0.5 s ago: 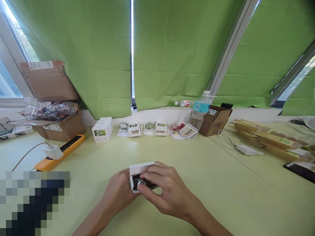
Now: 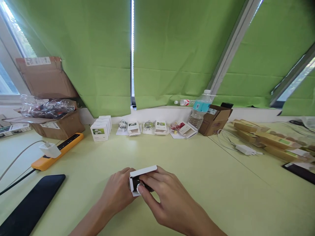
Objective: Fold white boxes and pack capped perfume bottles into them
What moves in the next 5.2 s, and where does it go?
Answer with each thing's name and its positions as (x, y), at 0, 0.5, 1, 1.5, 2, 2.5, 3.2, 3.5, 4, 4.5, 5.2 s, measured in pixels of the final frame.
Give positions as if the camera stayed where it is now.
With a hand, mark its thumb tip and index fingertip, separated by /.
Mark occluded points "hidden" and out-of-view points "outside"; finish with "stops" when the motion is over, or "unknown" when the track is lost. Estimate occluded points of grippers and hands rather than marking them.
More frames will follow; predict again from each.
white perfume box with flower picture: (139, 180) (139, 184) (141, 187) (142, 187) (143, 185) (142, 175) (140, 167) stops
glass perfume bottle with silver cap: (140, 185) (140, 190) (141, 193) (142, 191) (146, 184) (143, 176) (140, 163) (140, 161) stops
left hand: (137, 187)/(138, 183) (137, 189)/(138, 185) (136, 190)/(139, 186) (134, 188)/(139, 185) (135, 187)/(140, 182) (139, 183)/(141, 176) (137, 178)/(142, 170) (137, 176)/(141, 166) (131, 161)/(140, 160) stops
right hand: (143, 190)/(138, 189) (146, 193)/(142, 197) (145, 199)/(146, 207) (148, 191)/(150, 201) (155, 183)/(152, 189) (156, 171)/(153, 176) (153, 159)/(150, 156) (152, 158)/(146, 160) (151, 158)/(145, 161) stops

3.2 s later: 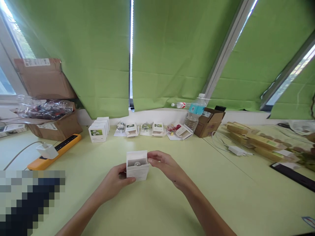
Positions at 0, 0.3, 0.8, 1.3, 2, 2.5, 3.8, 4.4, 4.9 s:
left hand: (134, 178)/(139, 170) (135, 176)/(138, 167) (129, 161)/(138, 160) (129, 159)/(138, 160) (129, 161)/(139, 159) (130, 161)/(138, 159) (130, 160)/(138, 160) (131, 166)/(128, 155) (130, 162)/(132, 158)
right hand: (150, 159)/(147, 156) (149, 159)/(143, 160) (148, 159)/(142, 162) (148, 159)/(142, 162) (147, 159)/(141, 162) (147, 159)/(141, 162) (151, 154)/(141, 160) (147, 161)/(142, 161) (146, 159)/(142, 162)

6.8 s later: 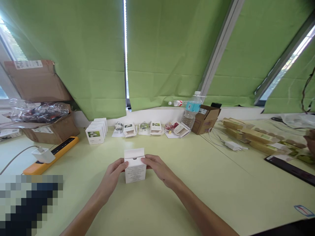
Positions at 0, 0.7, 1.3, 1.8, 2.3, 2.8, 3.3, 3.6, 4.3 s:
left hand: (128, 161)/(134, 159) (128, 162)/(131, 154) (128, 162)/(131, 155) (127, 162)/(130, 158) (126, 164)/(129, 157) (127, 167)/(131, 159) stops
right hand: (143, 158)/(139, 165) (144, 158)/(140, 150) (144, 159)/(139, 153) (144, 163)/(137, 158) (143, 166)/(137, 158) (142, 166)/(136, 159) (145, 163)/(139, 159) stops

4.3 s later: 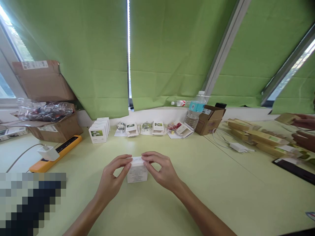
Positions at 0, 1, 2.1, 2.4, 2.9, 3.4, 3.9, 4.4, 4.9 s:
left hand: (129, 166)/(134, 161) (128, 161)/(132, 157) (129, 161)/(132, 158) (129, 162)/(131, 159) (129, 161)/(132, 157) (129, 162)/(132, 157) (128, 161)/(133, 162) (135, 169)/(137, 156) (137, 173)/(136, 158)
right hand: (147, 164)/(141, 160) (147, 159)/(143, 158) (147, 159)/(143, 158) (146, 159)/(143, 158) (146, 159)/(143, 158) (147, 158)/(144, 158) (148, 156)/(145, 165) (144, 162)/(139, 159) (144, 178)/(133, 163)

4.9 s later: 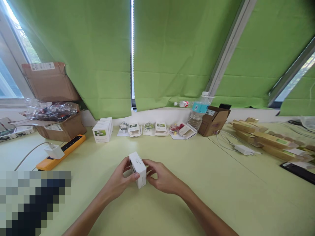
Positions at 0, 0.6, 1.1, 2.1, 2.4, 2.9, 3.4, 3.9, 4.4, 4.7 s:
white perfume box with flower picture: (138, 170) (137, 168) (138, 168) (139, 167) (139, 166) (138, 160) (137, 157) stops
left hand: (140, 173)/(139, 158) (140, 177)/(138, 165) (137, 173)/(137, 164) (134, 173)/(135, 165) (134, 171)/(135, 163) (132, 169)/(135, 160) (132, 168)/(133, 159) (128, 166)/(129, 158) (129, 167)/(131, 162) (129, 166)/(131, 162)
right hand: (147, 179)/(136, 163) (142, 186)/(140, 179) (145, 179)/(140, 168) (145, 173)/(144, 168) (144, 172)/(143, 167) (144, 168)/(143, 161) (144, 166)/(142, 157) (153, 160)/(148, 159) (148, 164)/(143, 166) (147, 165)/(144, 166)

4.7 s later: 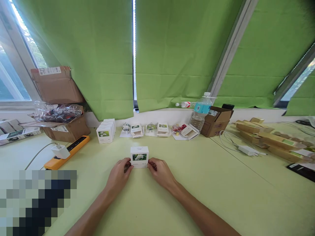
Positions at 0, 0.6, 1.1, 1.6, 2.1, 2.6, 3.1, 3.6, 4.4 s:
white perfume box with flower picture: (139, 157) (135, 157) (131, 156) (130, 155) (128, 154) (122, 147) (116, 143) (109, 139) (103, 138)
left hand: (132, 166)/(134, 162) (135, 168)/(131, 155) (135, 168)/(125, 154) (135, 166)/(123, 154) (134, 164)/(121, 153) (128, 157)/(117, 149) (122, 150)/(111, 145) (116, 146)/(104, 144) (112, 144)/(99, 143)
right hand: (150, 165)/(146, 166) (147, 171)/(142, 166) (142, 177)/(137, 164) (140, 178)/(136, 165) (143, 174)/(137, 165) (144, 174)/(139, 172) (144, 174)/(140, 173) stops

